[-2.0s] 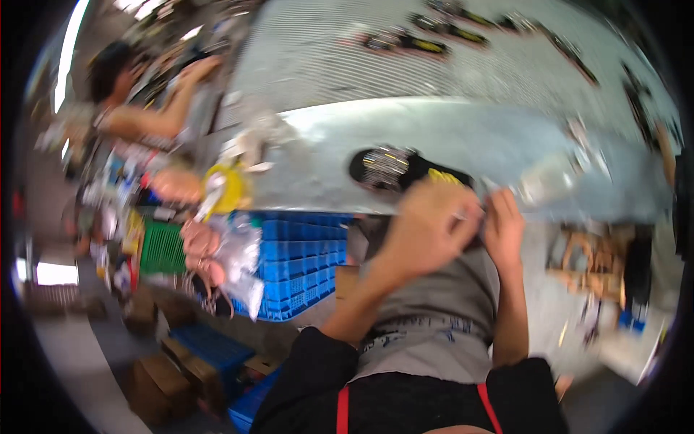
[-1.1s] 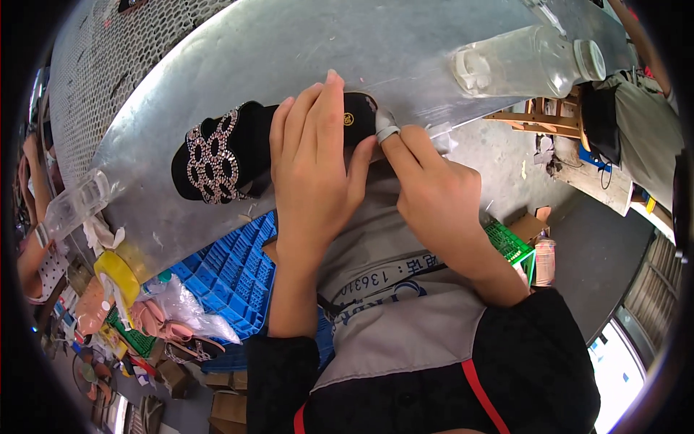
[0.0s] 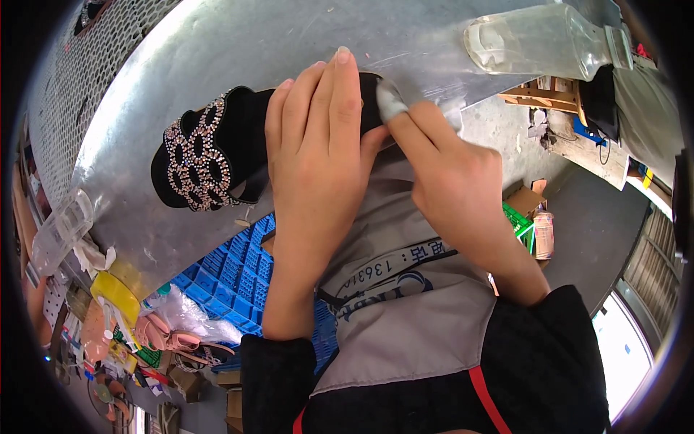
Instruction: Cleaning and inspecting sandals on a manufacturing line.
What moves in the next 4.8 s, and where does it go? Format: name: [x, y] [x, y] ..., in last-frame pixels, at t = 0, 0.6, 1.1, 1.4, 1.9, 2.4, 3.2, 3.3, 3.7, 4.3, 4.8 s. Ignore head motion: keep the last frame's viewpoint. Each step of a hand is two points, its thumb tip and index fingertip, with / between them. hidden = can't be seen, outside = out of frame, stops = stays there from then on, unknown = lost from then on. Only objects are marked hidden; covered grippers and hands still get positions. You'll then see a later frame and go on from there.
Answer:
black rhinestone sandal: [260, 136] [260, 140] [256, 137] [261, 137] [237, 146] [248, 132] [255, 139] [252, 143] [251, 140] [255, 132] [249, 138]
white wiping cloth: [390, 102] [378, 95] [372, 90] [383, 103] [403, 115] [406, 104] [377, 109] [367, 105] [377, 109] [370, 96] [361, 91]
left hand: [366, 129]/[358, 53] [367, 135]/[347, 57] [367, 134]/[344, 58] [370, 135]/[344, 61] [345, 133]/[319, 72] [351, 123]/[323, 64] [365, 132]/[337, 60] [361, 133]/[332, 60] [364, 133]/[337, 59] [360, 131]/[341, 58] [355, 130]/[339, 55]
right hand: [423, 153]/[390, 113] [422, 157]/[388, 115] [414, 157]/[387, 118] [411, 157]/[386, 120] [360, 147]/[362, 134] [361, 137]/[361, 117] [402, 158]/[384, 137] [391, 146]/[376, 125] [402, 152]/[383, 122] [400, 155]/[379, 118] [396, 153]/[377, 122]

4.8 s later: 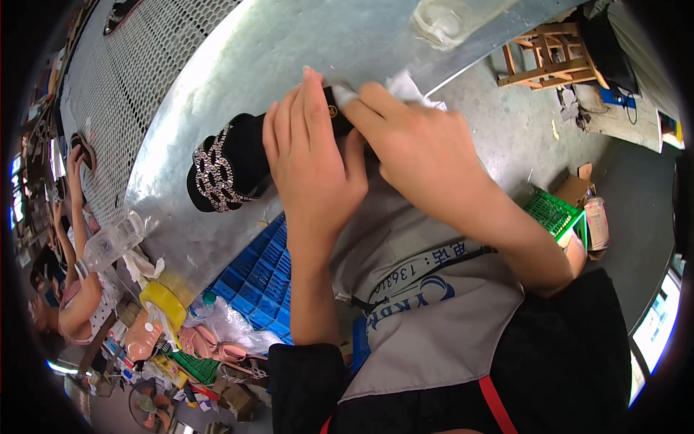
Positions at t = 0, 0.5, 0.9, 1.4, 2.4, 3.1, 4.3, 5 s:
white wiping cloth: [345, 95] [343, 89] [397, 99] [501, 140] [486, 157] [484, 144] [479, 142] [493, 163]
left hand: [350, 131]/[311, 70] [353, 132]/[312, 69] [350, 129]/[304, 72] [438, 69]/outside [461, 150]/[469, 144] [471, 130]/[465, 145] [460, 113]/[452, 105] [462, 112]/[462, 96]
right hand: [394, 144]/[364, 118] [381, 139]/[373, 123] [421, 128]/[401, 106] [530, 137]/[502, 116] [495, 181]/[485, 170] [482, 100]/[470, 123] [498, 91]/[467, 120] [504, 142]/[462, 122]

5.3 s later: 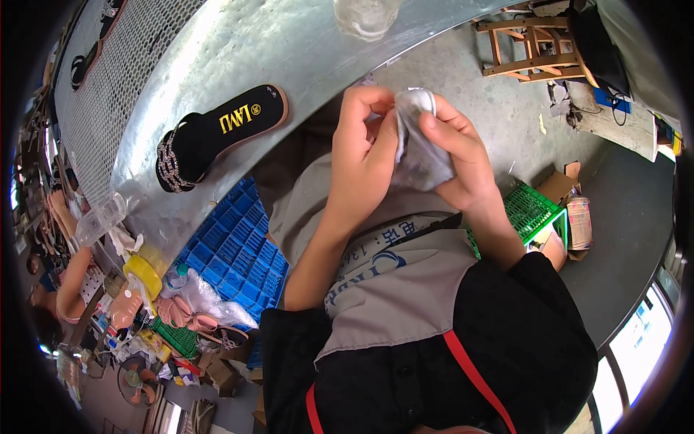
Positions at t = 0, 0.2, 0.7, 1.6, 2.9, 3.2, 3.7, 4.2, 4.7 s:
white wiping cloth: [419, 139] [407, 111] [460, 93] [454, 95] [483, 86] [451, 100] [328, 90] [301, 93] [300, 88]
clear plastic bottle: [367, 15] [367, 15] [367, 15] [412, 157] outside outside outside stops
left hand: [400, 116]/[395, 98] [396, 117]/[378, 100] [354, 91]/[349, 64] [434, 164]/[405, 131] [467, 12]/outside outside [312, 129]/[247, 80] [299, 121]/[248, 81] [301, 123]/[248, 81]
right hand: [428, 118]/[399, 104] [406, 116]/[400, 103] [460, 74]/[443, 68] [458, 99]/[438, 89] [502, 71]/[485, 59] [468, 77]/[451, 70] [351, 113]/[335, 100] [325, 127]/[309, 109] [327, 125]/[315, 110]

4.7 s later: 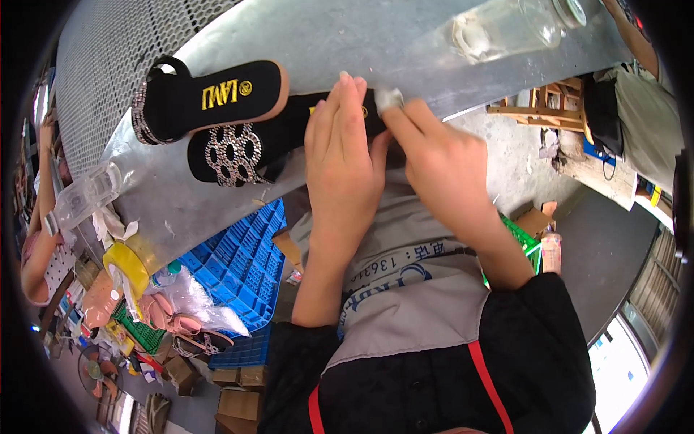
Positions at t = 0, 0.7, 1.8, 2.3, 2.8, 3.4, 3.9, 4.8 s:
black rhinestone sandal: [284, 132] [317, 116] [317, 116] [251, 123] [286, 153] stops
black rhinestone sandal: [208, 100] [208, 100] [187, 207] [169, 220] [167, 209] [192, 218] [181, 209] [179, 209]
white wiping cloth: [388, 101] [418, 112] [412, 109] [409, 99] [411, 95] [220, 147] [190, 124] [194, 132]
left hand: [378, 136]/[350, 77] [271, 161]/[304, 89] [198, 249]/[196, 219] [352, 95]/[334, 38] [225, 161]/[181, 142] [228, 211]/[215, 176] [216, 185]/[196, 153] [216, 184]/[198, 154]
right hand: [406, 145]/[401, 128] [432, 145]/[414, 123] [425, 123]/[413, 112] [423, 123]/[412, 107] [416, 110]/[397, 100] [253, 147]/[224, 145] [226, 126]/[202, 123] [227, 137]/[206, 134]

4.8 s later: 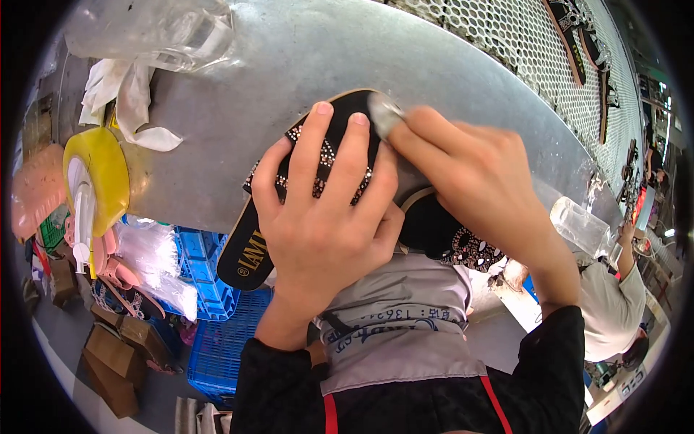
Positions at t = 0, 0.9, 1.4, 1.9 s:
white wiping cloth: [384, 114] [376, 98] [512, 225] [487, 249]
left hand: [365, 190]/[382, 147] [365, 183]/[380, 141] [364, 171]/[379, 123] [357, 154]/[390, 110]
right hand: [423, 163]/[408, 139] [417, 148]/[401, 121] [518, 249]/[513, 232] [486, 274]/[481, 267]

